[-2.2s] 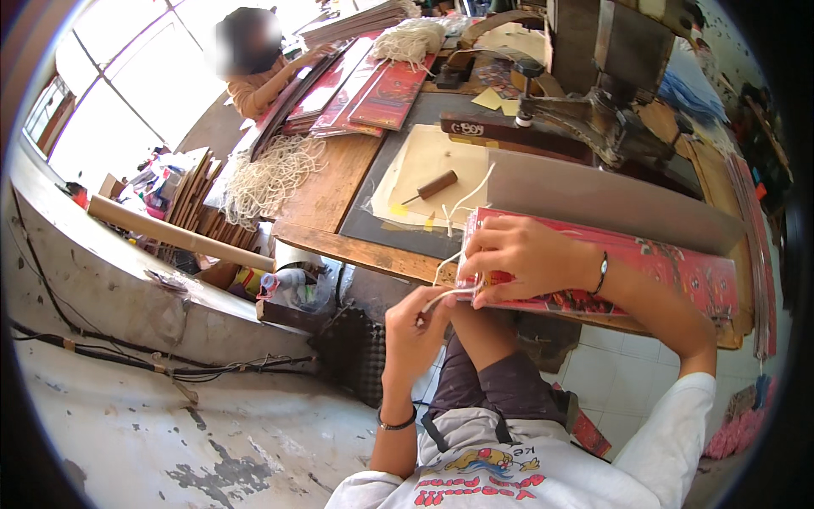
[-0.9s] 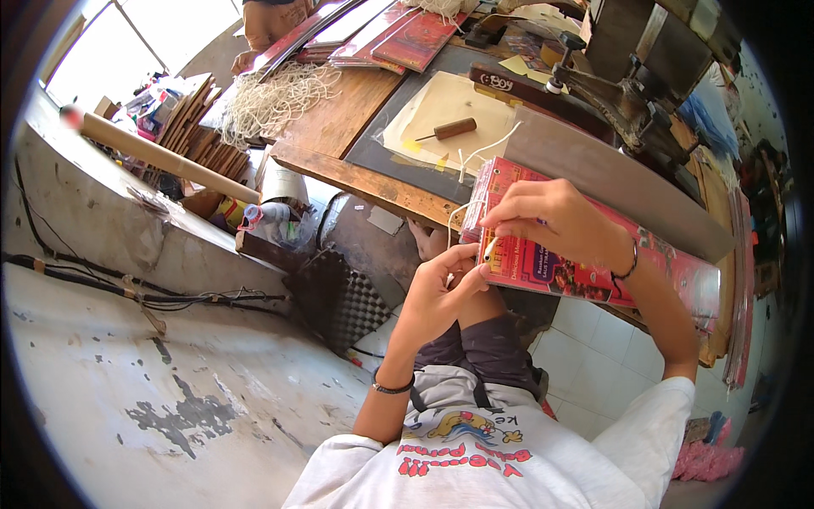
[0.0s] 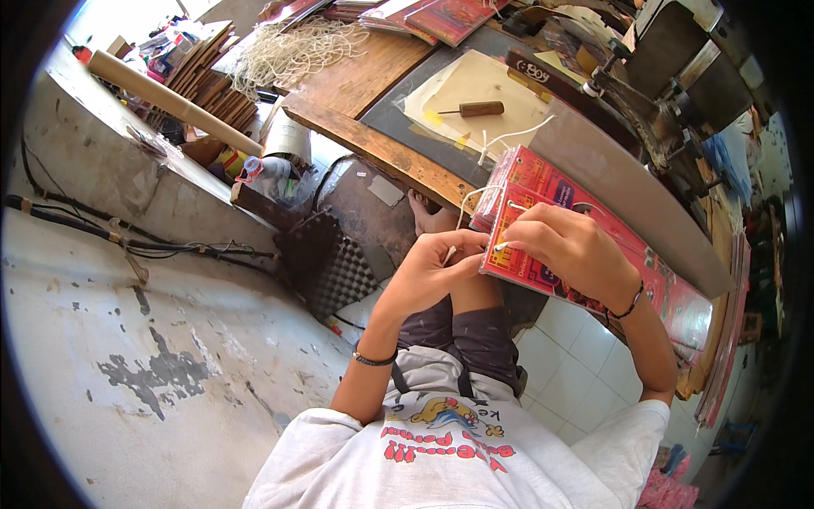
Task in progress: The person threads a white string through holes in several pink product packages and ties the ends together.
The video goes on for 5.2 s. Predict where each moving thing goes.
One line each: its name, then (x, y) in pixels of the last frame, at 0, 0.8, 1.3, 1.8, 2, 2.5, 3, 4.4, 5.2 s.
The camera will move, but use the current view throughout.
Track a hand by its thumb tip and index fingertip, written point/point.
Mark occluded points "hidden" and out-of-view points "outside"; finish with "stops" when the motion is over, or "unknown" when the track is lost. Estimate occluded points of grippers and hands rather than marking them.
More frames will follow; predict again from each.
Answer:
white string: (501, 246) (503, 245) (495, 249) (494, 246) (484, 241) (469, 233) (486, 227) (518, 202) (512, 178)
pink product package: (598, 276) (600, 274) (600, 273) (602, 274) (603, 274) (610, 272) (684, 247) (600, 244) (602, 255)
left hand: (483, 256)/(494, 241) (486, 253)/(496, 250) (491, 257)/(503, 247) (483, 246)/(487, 247) (466, 238)/(471, 240) (452, 227)/(458, 231) (466, 210)/(467, 208) (504, 175)/(496, 171) (512, 153)/(504, 160)
right hand: (523, 254)/(513, 233) (516, 256)/(512, 236) (522, 256)/(512, 246) (512, 257)/(508, 239) (514, 261)/(508, 239) (476, 217)/(478, 198) (575, 367)/(619, 336) (528, 328)/(544, 308) (504, 168)/(513, 158)

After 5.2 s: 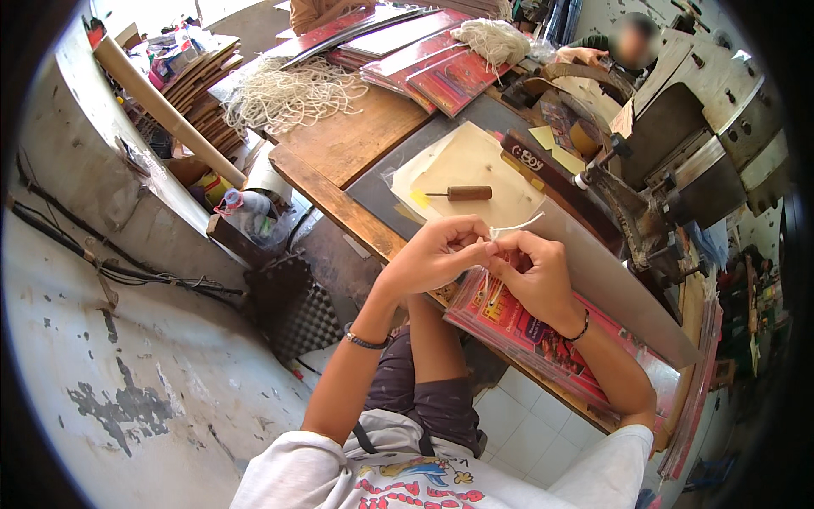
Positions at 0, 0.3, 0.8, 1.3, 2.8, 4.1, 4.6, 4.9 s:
white string: (490, 270) (490, 270) (491, 283) (493, 304) (497, 270) (494, 269) (499, 267) (501, 266)
left hand: (494, 246)/(485, 251) (479, 251)/(486, 244) (481, 274)/(490, 267) (480, 276)/(492, 272) (497, 224)/(487, 230) (488, 231)/(496, 225) (495, 243)/(511, 224) (496, 244)/(514, 219)
right hand: (484, 259)/(494, 248) (495, 258)/(502, 254) (502, 275)/(507, 265) (502, 330)/(522, 315) (508, 242)/(506, 214) (510, 241)/(510, 206) stops

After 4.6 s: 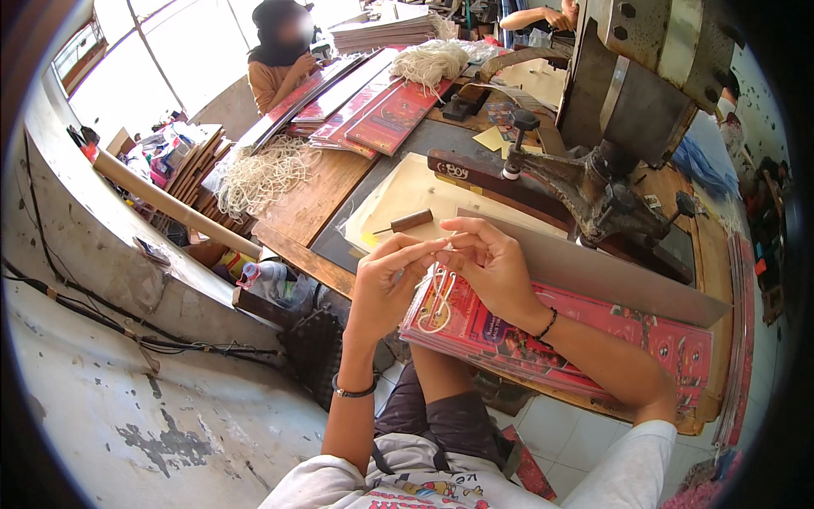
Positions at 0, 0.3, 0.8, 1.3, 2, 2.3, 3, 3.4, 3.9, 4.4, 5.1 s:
white string: (441, 282) (444, 281) (438, 289) (436, 291) (436, 297) (436, 304) stops
left hand: (432, 261)/(441, 240) (435, 262)/(441, 234) (422, 267)/(427, 245) (426, 261)/(430, 235) (433, 263)/(436, 252) (424, 278)/(427, 269) (430, 280)/(431, 274) (424, 283)/(428, 276) (432, 278)/(429, 257) (423, 272)/(420, 270) (421, 274)/(423, 271)
right hand: (441, 256)/(442, 226) (444, 252)/(443, 225) (434, 266)/(436, 234) (442, 254)/(442, 240) (448, 263)/(445, 243) (439, 285)/(434, 262) (452, 255)/(457, 244) (451, 252)/(455, 245) (440, 273)/(440, 261) (435, 280)/(436, 266) (434, 285)/(429, 270)

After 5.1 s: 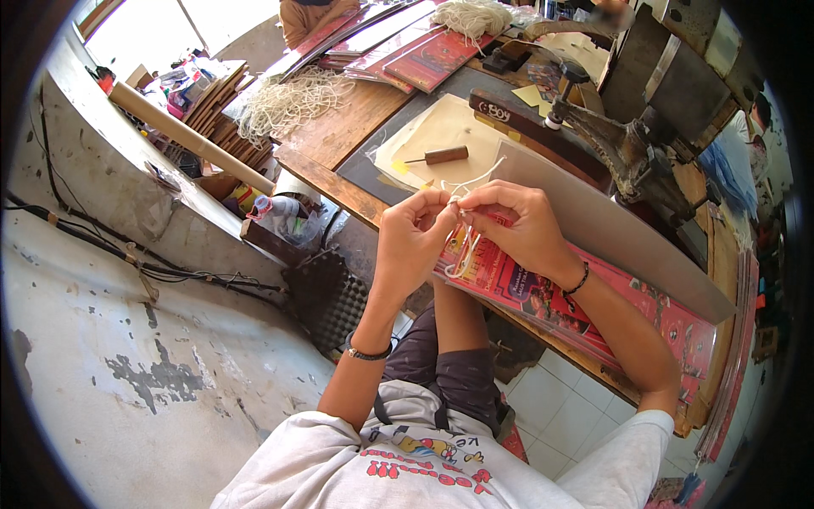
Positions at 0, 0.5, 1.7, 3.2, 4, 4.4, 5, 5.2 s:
left hand: (453, 206)/(455, 204) (455, 211)/(458, 205) (458, 206)/(459, 201) (464, 218)/(461, 202) (455, 221)/(460, 212) stops
right hand: (467, 217)/(463, 202) (466, 212)/(464, 198) (471, 207)/(472, 200) (475, 208)/(478, 200) (475, 210)/(478, 196) (472, 217)/(477, 205) (465, 234)/(470, 221) (466, 232)/(473, 217)

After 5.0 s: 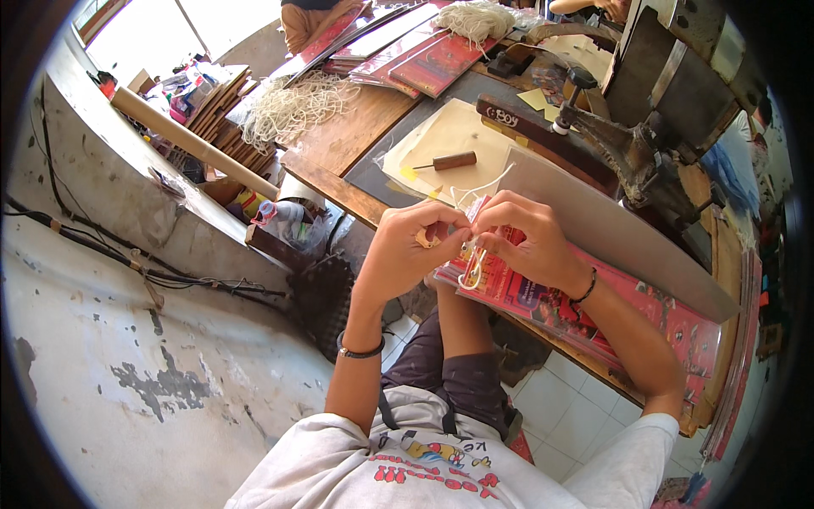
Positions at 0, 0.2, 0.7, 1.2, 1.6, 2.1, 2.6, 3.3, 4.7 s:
white string: (474, 258) (473, 258) (474, 252) (474, 247) (476, 247) (475, 248) (472, 250) (475, 247) (477, 237)
left hand: (459, 235)/(462, 226) (464, 232)/(463, 222) (468, 237)/(468, 218) (469, 228)/(466, 225) (471, 226)/(467, 211) (464, 224)/(463, 211) (462, 220)/(456, 211) (466, 233)/(463, 214) (467, 225)/(469, 216)
right hand: (475, 241)/(480, 228) (476, 239)/(482, 225) (478, 228)/(488, 221) (480, 235)/(479, 222) (484, 228)/(484, 222) (479, 229)/(485, 221) (477, 231)/(477, 224) (481, 226)/(467, 214) (486, 203)/(477, 197)

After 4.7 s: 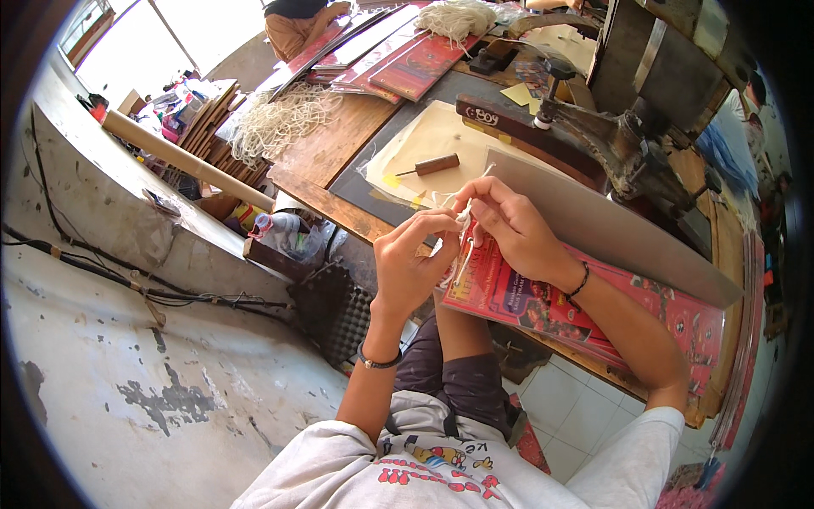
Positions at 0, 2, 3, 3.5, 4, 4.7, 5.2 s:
left hand: (452, 230)/(453, 221) (456, 220)/(454, 216) (460, 213)/(457, 212) (452, 216)/(450, 214) stops
right hand: (470, 207)/(461, 201) (474, 197)/(475, 199) (476, 192)/(480, 193) (469, 210)/(481, 199) (475, 200)/(478, 198) (474, 201)/(475, 196) (466, 211)/(471, 202)

